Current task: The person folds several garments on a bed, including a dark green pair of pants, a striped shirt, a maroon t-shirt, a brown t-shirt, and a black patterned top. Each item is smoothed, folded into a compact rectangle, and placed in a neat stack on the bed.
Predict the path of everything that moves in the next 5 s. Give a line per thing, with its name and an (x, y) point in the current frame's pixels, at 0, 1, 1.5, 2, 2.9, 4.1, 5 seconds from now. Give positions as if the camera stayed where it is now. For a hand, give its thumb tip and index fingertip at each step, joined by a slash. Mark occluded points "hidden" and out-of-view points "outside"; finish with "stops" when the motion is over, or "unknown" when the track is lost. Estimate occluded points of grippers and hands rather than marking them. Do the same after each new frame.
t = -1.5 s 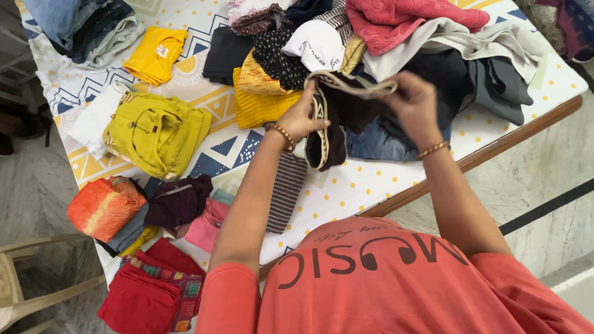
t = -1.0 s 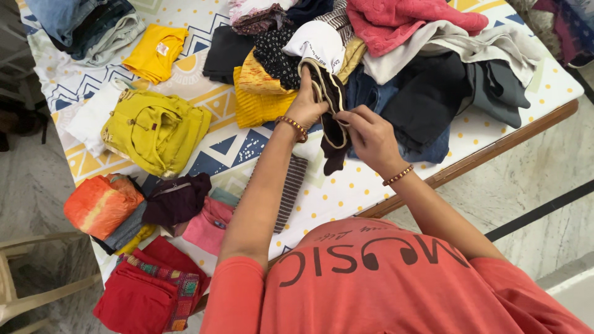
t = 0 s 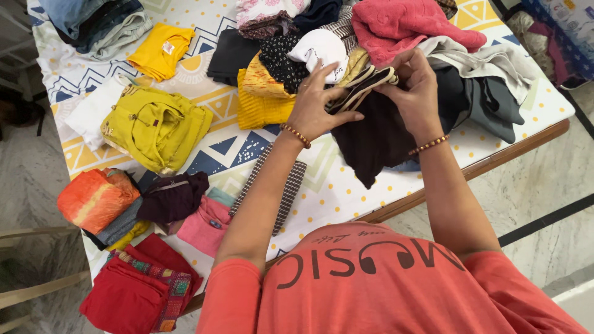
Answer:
dark brown underwear with lettered waistband: (369, 125) (372, 120) (371, 118) (345, 117) (336, 126) (290, 161) (206, 196)
left hand: (358, 118)/(347, 96) (378, 104)/(374, 81) (354, 106)/(351, 61) (305, 102)/(326, 93) (298, 111)/(295, 107) (249, 156)/(246, 146) (206, 190)/(221, 181)
right hand: (377, 84)/(393, 66) (384, 88)/(391, 80) (382, 92)/(381, 83) (391, 84)/(383, 77) (389, 99)/(381, 81) (322, 153)/(314, 142) (219, 221)/(205, 216)

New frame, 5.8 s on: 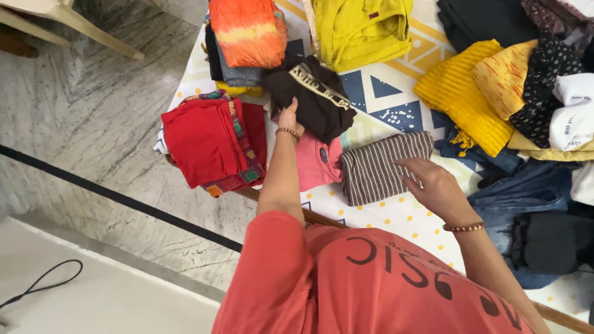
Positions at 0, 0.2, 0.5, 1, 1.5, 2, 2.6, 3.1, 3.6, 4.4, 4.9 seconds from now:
dark brown underwear with lettered waistband: (311, 96) (311, 95) (313, 93) (314, 97) (339, 114) stops
black patterned top: (545, 85) (545, 85) (545, 85) (545, 85) (545, 85) (545, 85) (545, 85) (586, 85) outside (556, 181) (577, 194)
left hand: (295, 92)/(297, 88) (291, 95)/(290, 92) (316, 99)/(283, 92) (338, 96)/(309, 81) (440, 169)/(427, 134) (482, 235)/(457, 212) (476, 241)/(451, 220) (478, 240)/(453, 219) (510, 204)/(487, 188) (587, 210)/(553, 192) (554, 186)/(555, 178)
right hand: (401, 178)/(396, 163) (402, 173)/(396, 158) (405, 172)/(400, 158) (433, 199)/(432, 186) (457, 224)/(458, 212) (517, 226)/(522, 211) (534, 148)/(534, 133) (582, 133)/(593, 123) outside outside outside

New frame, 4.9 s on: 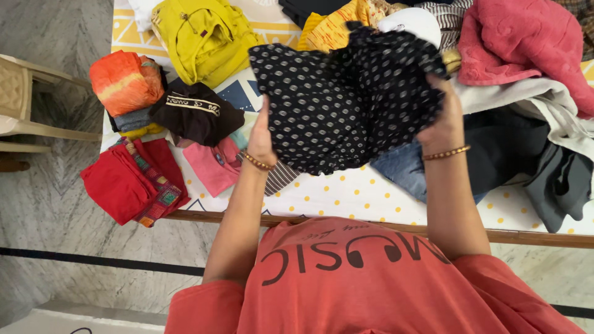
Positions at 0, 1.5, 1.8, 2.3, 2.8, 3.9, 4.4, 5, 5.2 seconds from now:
black patterned top: (343, 100) (334, 108) (322, 102) (377, 102) (336, 126) (360, 119) (361, 132) (371, 93) (387, 92)
left hand: (266, 97)/(290, 93) (305, 93)/(325, 88) (285, 86)/(321, 82) (301, 103)/(292, 124) (320, 91)/(344, 93) (323, 90)/(329, 80) (336, 101)/(339, 80) (216, 37)/(215, 12) (204, 40)/(202, 16)
right hand: (431, 78)/(423, 66) (350, 121)/(346, 78) (374, 118)/(367, 82) (461, 33)/(452, 61) (366, 99)/(374, 91) (424, 66)/(415, 71) (424, 90)/(415, 72) (545, 84)/(549, 45) (579, 76)/outside

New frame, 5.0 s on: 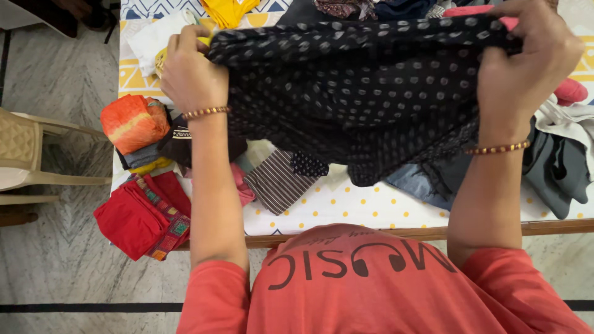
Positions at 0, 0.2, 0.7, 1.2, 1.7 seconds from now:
black patterned top: (357, 97) (372, 95) (352, 134) (323, 90) (287, 104)
left hand: (209, 62)/(206, 40) (198, 67)/(195, 45) (354, 110)/(354, 99) (300, 64)/(313, 53) (238, 67)/(254, 49)
right hand: (512, 65)/(506, 29) (543, 55)/(551, 16) (407, 76)/(400, 59) (352, 195)/(320, 174) (374, 95)/(375, 75)

